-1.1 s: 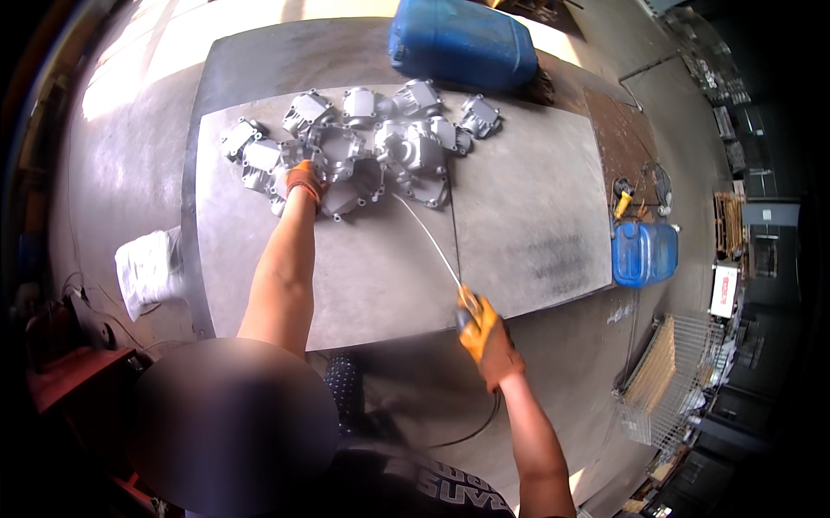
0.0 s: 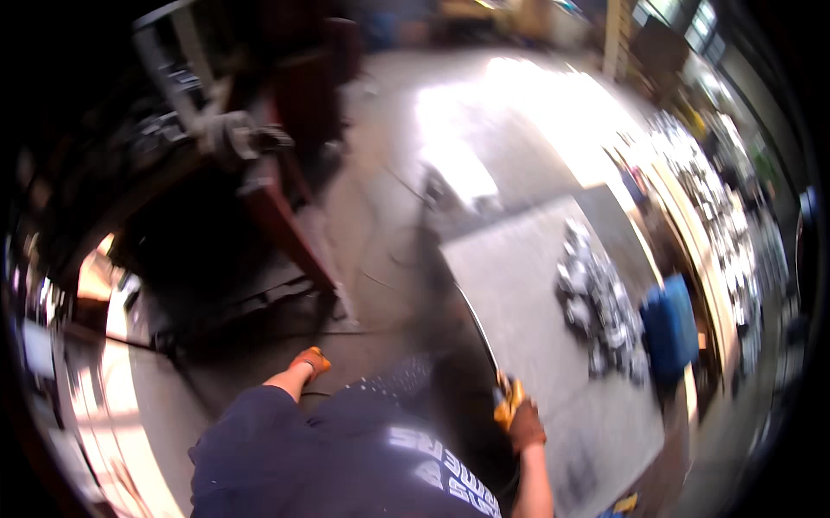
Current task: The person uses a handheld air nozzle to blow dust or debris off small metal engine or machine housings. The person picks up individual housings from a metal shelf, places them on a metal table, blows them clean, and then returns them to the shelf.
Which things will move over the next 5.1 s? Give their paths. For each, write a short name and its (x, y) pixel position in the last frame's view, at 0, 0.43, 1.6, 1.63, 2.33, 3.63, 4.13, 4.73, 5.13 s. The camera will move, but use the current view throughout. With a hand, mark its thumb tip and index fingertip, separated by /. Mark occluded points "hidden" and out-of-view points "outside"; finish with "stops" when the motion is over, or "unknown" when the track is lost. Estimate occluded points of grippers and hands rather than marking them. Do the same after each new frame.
air blow gun with long nozzle: (502, 381) (431, 386) (242, 321) (231, 316) (105, 195) (105, 224) (79, 261) (88, 249) (80, 246)
cast metal engine housing: hidden hidden (90, 141) (89, 141) (81, 113) (98, 225) (84, 242) stops
left hand: (325, 364)/(320, 357) (208, 301)/(198, 300) (86, 147)/(85, 150) (85, 149)/(85, 153) (82, 108)/(81, 101) (96, 233)/(101, 234) (80, 248)/(86, 245) stops
right hand: (502, 402)/(508, 382) (430, 406)/(425, 386) (244, 354)/(240, 319) (233, 347)/(229, 313) (106, 213)/(107, 195) (107, 236)/(112, 222) (83, 273)/(84, 255) (92, 263)/(95, 248) (86, 273)/(89, 256)

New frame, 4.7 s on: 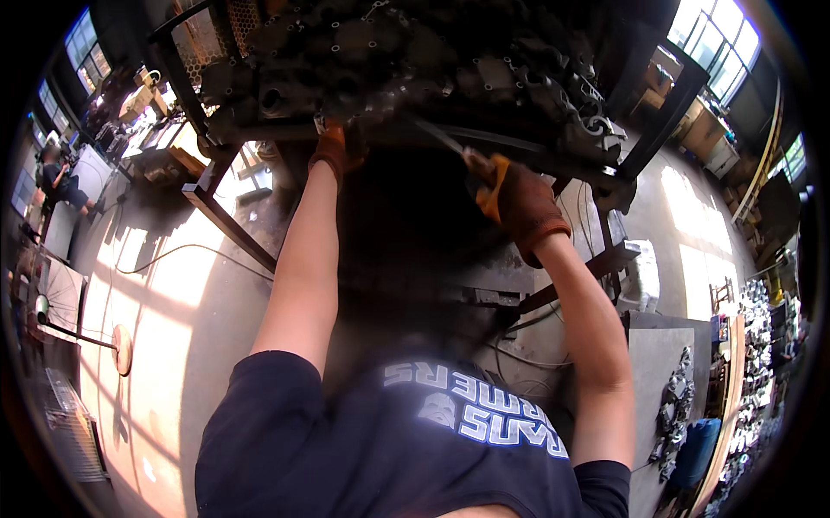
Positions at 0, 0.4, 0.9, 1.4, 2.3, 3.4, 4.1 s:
air blow gun with long nozzle: (475, 161) (495, 154) (475, 167) (478, 166) (524, 149) (616, 480) (561, 475)
cast metal engine housing: (359, 110) (359, 109) (358, 104) (358, 105) (350, 88) (614, 146) (594, 345)
left hand: (327, 114)/(349, 128) (333, 114)/(352, 123) (338, 113)/(352, 122) (341, 111)/(356, 119) (337, 99)/(344, 100) (590, 85)/(595, 96) (595, 331)/(595, 326)
right hand: (482, 187)/(492, 172) (488, 202)/(501, 181) (483, 201)/(505, 185) (489, 193)/(501, 175) (519, 168)/(536, 164) (601, 486)/(619, 478) (548, 488)/(560, 489)

